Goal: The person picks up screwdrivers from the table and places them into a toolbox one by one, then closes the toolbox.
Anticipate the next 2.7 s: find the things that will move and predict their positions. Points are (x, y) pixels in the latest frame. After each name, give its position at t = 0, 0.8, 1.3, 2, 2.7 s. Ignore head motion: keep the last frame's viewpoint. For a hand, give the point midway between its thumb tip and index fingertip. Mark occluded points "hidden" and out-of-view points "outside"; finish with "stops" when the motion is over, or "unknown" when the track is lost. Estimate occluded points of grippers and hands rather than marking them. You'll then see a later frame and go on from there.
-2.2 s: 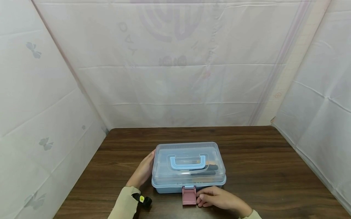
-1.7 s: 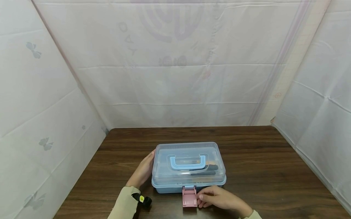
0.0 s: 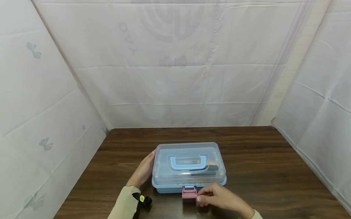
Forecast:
pink toolbox latch: (189, 193) (189, 183) (189, 183) (189, 188) hidden
right hand: (194, 201) (191, 191) (190, 189) (190, 193) unknown

